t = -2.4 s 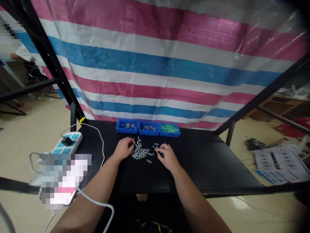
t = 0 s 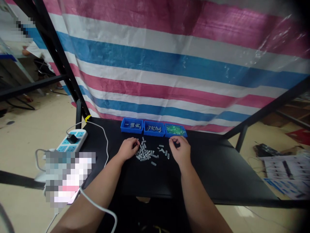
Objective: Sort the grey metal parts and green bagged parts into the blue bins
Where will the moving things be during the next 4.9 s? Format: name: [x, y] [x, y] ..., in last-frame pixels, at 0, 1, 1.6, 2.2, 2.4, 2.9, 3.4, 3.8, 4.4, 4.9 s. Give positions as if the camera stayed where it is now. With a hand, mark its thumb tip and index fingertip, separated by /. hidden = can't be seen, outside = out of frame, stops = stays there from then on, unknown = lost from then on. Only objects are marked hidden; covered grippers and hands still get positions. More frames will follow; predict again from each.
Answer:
small grey metal part: [171, 138] [151, 128] hidden hidden hidden hidden hidden hidden hidden hidden
small grey metal part: hidden hidden hidden [159, 150] [163, 148] [163, 129] hidden hidden hidden hidden
small grey metal part: hidden hidden hidden hidden hidden hidden [165, 155] [165, 153] [163, 147] [153, 124]
right hand: [172, 140]/[171, 140] [153, 127]/[153, 127] [162, 139]/[161, 138] [162, 151]/[159, 151] [165, 149]/[163, 147] [162, 132]/[165, 128] [166, 139]/[167, 140] [166, 152]/[166, 149] [164, 149]/[162, 147] [155, 125]/[155, 125]

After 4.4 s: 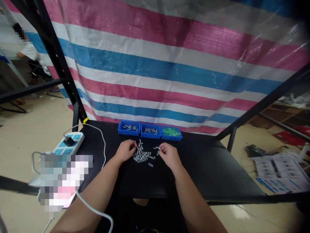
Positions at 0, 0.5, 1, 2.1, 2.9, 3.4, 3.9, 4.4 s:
small grey metal part: [159, 148] [150, 126] hidden hidden hidden hidden hidden hidden
small grey metal part: hidden hidden hidden hidden [159, 156] [159, 156] [161, 150] [166, 146]
right hand: [161, 150]/[159, 148] [151, 127]/[152, 126] [157, 140]/[159, 131] [156, 138]/[157, 136] [160, 147]/[162, 143] [161, 153]/[161, 154] [163, 151]/[160, 148] [166, 146]/[165, 145]

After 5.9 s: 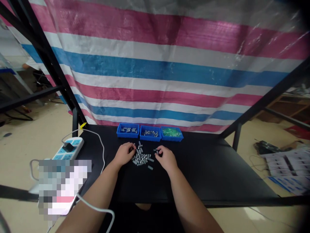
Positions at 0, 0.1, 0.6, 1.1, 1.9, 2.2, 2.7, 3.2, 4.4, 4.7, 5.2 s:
small grey metal part: [156, 152] [157, 151] [146, 132] hidden hidden hidden hidden hidden hidden hidden hidden
small grey metal part: hidden hidden hidden hidden [146, 154] [145, 155] [154, 143] hidden hidden hidden hidden
small grey metal part: hidden hidden hidden hidden hidden hidden hidden [157, 148] [157, 148] [150, 137] [150, 136]
right hand: [157, 154]/[157, 150] [158, 153]/[157, 150] [146, 133]/[147, 131] [149, 139]/[147, 139] [147, 154]/[145, 154] [147, 156]/[144, 154] [155, 144]/[154, 144] [159, 132]/[160, 129] [159, 148]/[157, 147] [152, 140]/[152, 139] [151, 137]/[150, 136]

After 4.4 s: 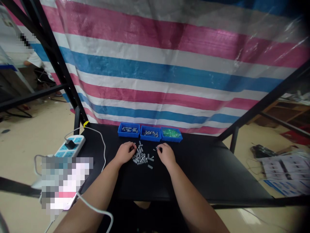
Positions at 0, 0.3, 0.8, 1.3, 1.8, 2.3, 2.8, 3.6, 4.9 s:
small grey metal part: [157, 148] [152, 136] [151, 135] hidden hidden hidden hidden hidden hidden
small grey metal part: [154, 150] [154, 150] [154, 150] [154, 150] [159, 146] hidden hidden hidden hidden
right hand: [159, 148]/[157, 146] [153, 139]/[153, 139] [152, 137]/[151, 136] [156, 151]/[153, 148] [160, 146]/[159, 147] [161, 132]/[165, 127] [160, 141]/[160, 141] [152, 151]/[152, 150] [151, 141]/[150, 141]

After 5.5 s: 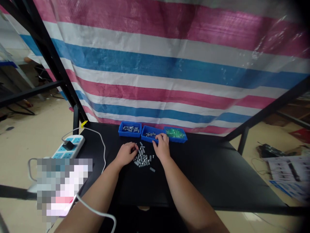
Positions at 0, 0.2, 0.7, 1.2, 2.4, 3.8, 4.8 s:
small grey metal part: hidden hidden [150, 157] [150, 155] [162, 137] hidden hidden
left hand: [136, 150]/[138, 150] [136, 150]/[138, 150] [136, 150]/[138, 150] [136, 150]/[138, 150] [136, 150]/[138, 151] [136, 150]/[138, 150] [134, 127]/[134, 125]
right hand: [155, 141]/[154, 139] [156, 140]/[155, 138] [151, 157]/[150, 153] [151, 155]/[150, 155] [163, 137]/[162, 137] [146, 132]/[147, 124] [153, 155]/[152, 151]

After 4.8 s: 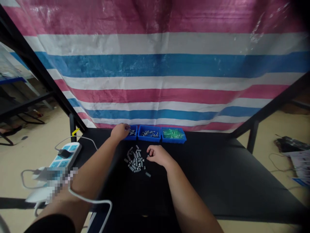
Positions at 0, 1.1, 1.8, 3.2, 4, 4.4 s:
small grey metal part: [148, 156] [149, 155] [148, 154] [143, 160] [154, 140] [150, 144]
left hand: [129, 131]/[129, 129] [130, 130]/[130, 129] [133, 132]/[131, 130] [130, 136]/[131, 134] [124, 165]/[129, 160] [125, 165]/[129, 161]
right hand: [149, 159]/[148, 154] [149, 158]/[148, 154] [150, 157]/[146, 155] [145, 162]/[143, 159] [155, 142]/[153, 140] [151, 145]/[150, 146]

